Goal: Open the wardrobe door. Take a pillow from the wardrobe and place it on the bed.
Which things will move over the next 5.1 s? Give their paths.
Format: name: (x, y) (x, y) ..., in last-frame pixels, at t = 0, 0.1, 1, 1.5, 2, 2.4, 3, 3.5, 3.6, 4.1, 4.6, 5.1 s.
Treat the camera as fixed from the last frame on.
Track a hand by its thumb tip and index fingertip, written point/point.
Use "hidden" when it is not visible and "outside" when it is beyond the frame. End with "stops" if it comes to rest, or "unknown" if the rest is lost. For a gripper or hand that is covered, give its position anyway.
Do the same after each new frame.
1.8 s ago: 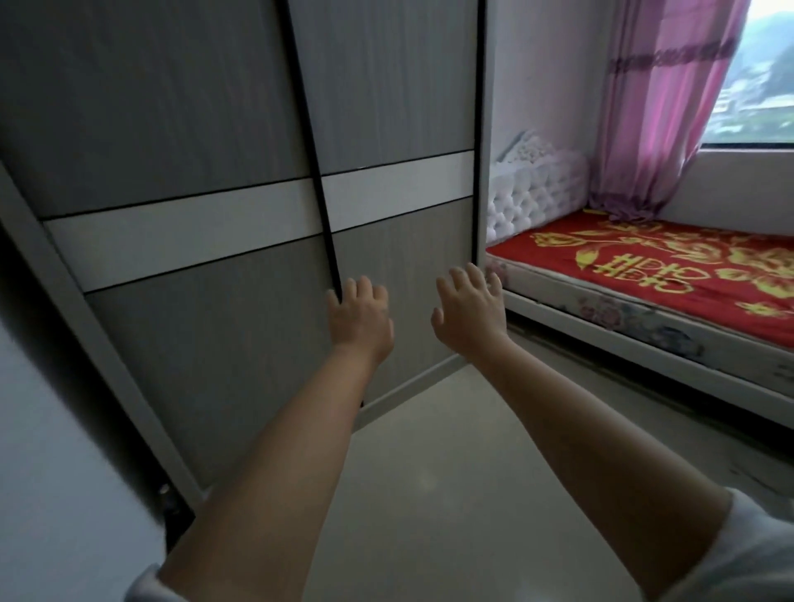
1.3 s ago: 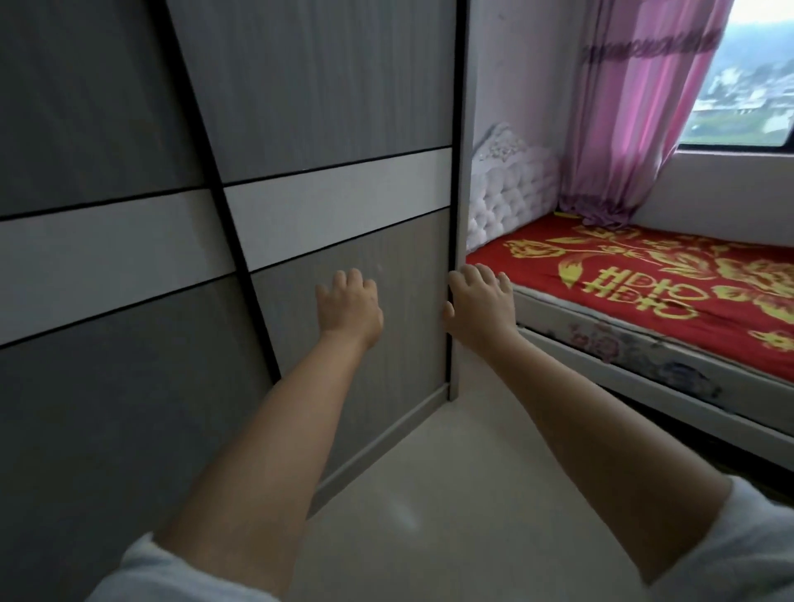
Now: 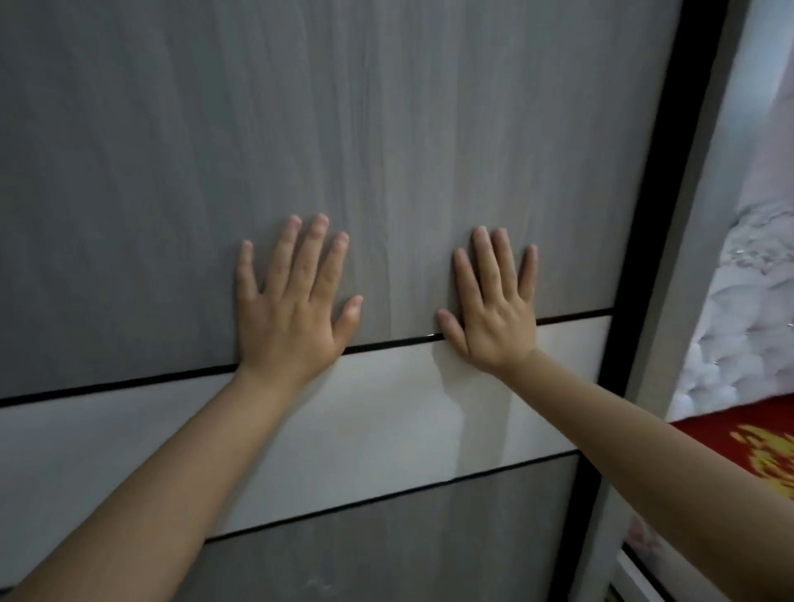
grey sliding wardrobe door with white band: (354, 354) (360, 360) (166, 390) outside outside outside (136, 397) (136, 397) (136, 397) hidden hidden hidden
multicolored feather-print pillow: hidden hidden hidden (391, 506) (391, 506) (391, 506) (391, 506) (391, 506) (391, 506) (391, 506) (400, 505) (399, 557)
left hand: (352, 291)/(333, 234) (332, 290)/(304, 231) (84, 311)/(5, 246) outside outside outside outside outside/(56, 592) outside/(172, 558) (381, 462)/(386, 447) (425, 475)/(435, 468) (443, 506)/(438, 513)
right hand: (437, 289)/(464, 245) (435, 298)/(459, 244) (231, 345)/(236, 278) outside outside outside outside outside outside (424, 502)/(441, 500) (429, 530)/(433, 530) outside

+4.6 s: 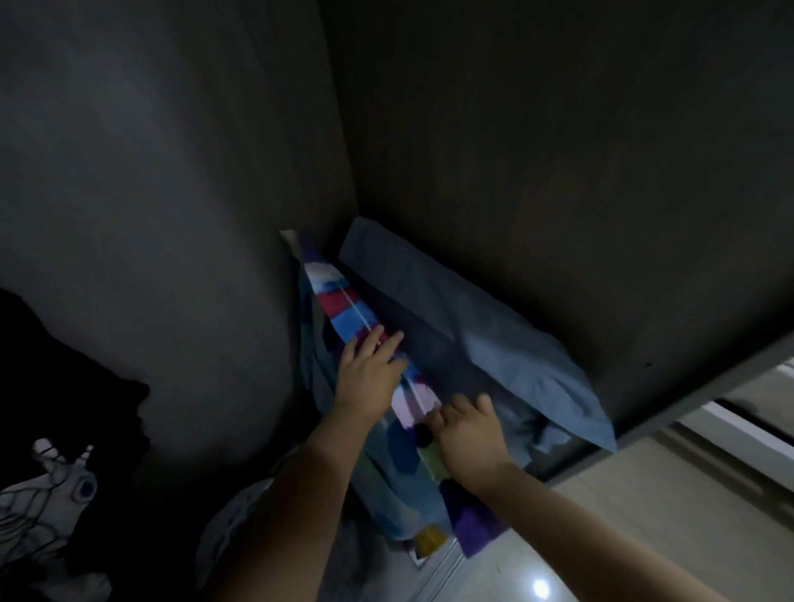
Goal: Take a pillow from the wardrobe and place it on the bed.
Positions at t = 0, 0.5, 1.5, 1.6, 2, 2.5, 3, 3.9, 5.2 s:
multicolored feather-print pillow: (385, 428) (530, 597) outside outside outside (725, 208) (670, 257) (664, 266) (723, 121)
left hand: (399, 369)/(406, 350) (659, 543)/(614, 537) outside outside outside (755, 112)/(740, 121) (660, 213)/(640, 199) (645, 209)/(649, 198) (716, 97)/(712, 101)
right hand: (452, 447)/(455, 442) outside outside outside outside outside (730, 230)/(756, 228) (761, 222)/(761, 234) (774, 109)/(780, 113)

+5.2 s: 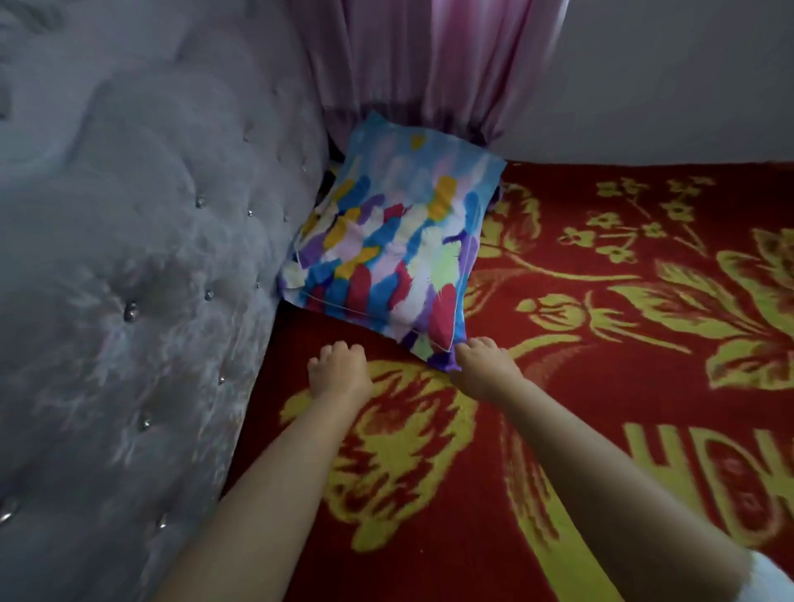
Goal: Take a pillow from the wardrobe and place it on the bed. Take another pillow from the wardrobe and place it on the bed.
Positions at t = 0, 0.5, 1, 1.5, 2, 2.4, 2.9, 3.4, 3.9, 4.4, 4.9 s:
multicolored feather-print pillow: (395, 236) (395, 236) (392, 253) (387, 257) (385, 279) (411, 272) stops
left hand: (353, 365)/(352, 354) (332, 387)/(322, 372) (339, 380)/(327, 356) (339, 377)/(330, 365) (339, 380)/(331, 371) (338, 384)/(328, 364) (378, 534)/(363, 495) outside unknown
right hand: (447, 366)/(459, 355) (391, 380)/(398, 364) (365, 307)/(357, 285) (397, 333)/(398, 331) (378, 363)/(388, 330) (367, 412)/(374, 385) (420, 546)/(421, 504) outside unknown

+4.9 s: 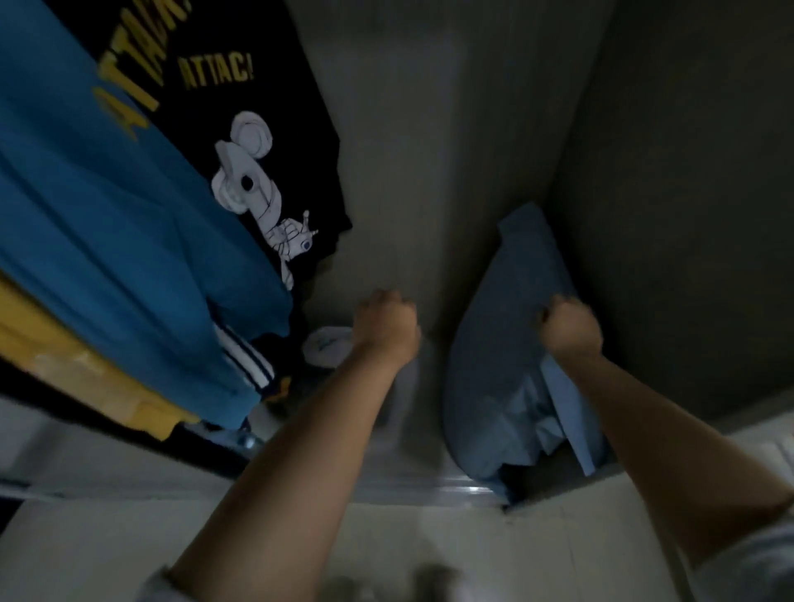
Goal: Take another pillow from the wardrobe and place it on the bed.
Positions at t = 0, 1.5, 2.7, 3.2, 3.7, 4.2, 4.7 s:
plain light blue pillow: (521, 354) outside outside outside outside outside outside
left hand: (407, 314)/(399, 307) outside outside outside outside outside outside
right hand: (547, 310)/(556, 310) outside outside outside outside outside outside

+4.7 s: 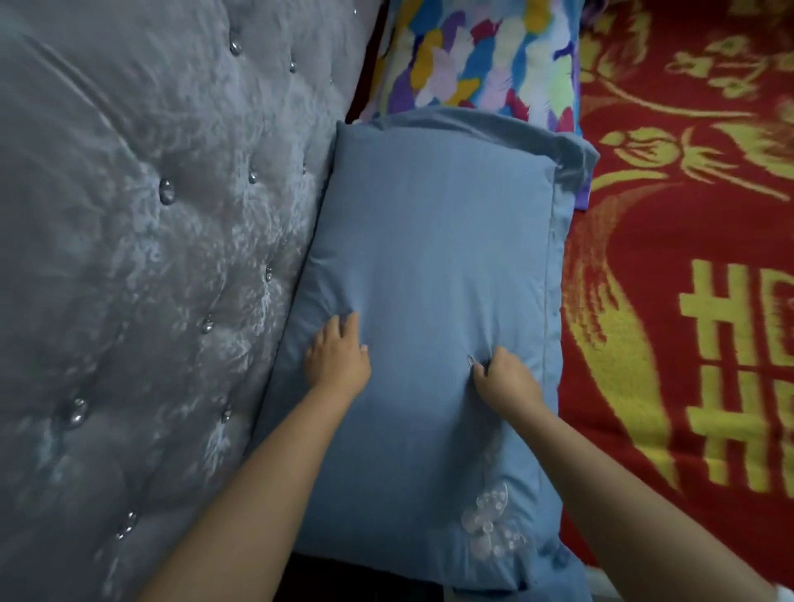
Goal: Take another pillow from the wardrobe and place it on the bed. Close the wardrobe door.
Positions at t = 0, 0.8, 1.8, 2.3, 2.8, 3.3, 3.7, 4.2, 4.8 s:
plain light blue pillow: (428, 341) outside stops
left hand: (361, 343)/(350, 311) outside unknown
right hand: (477, 360)/(495, 366) outside unknown

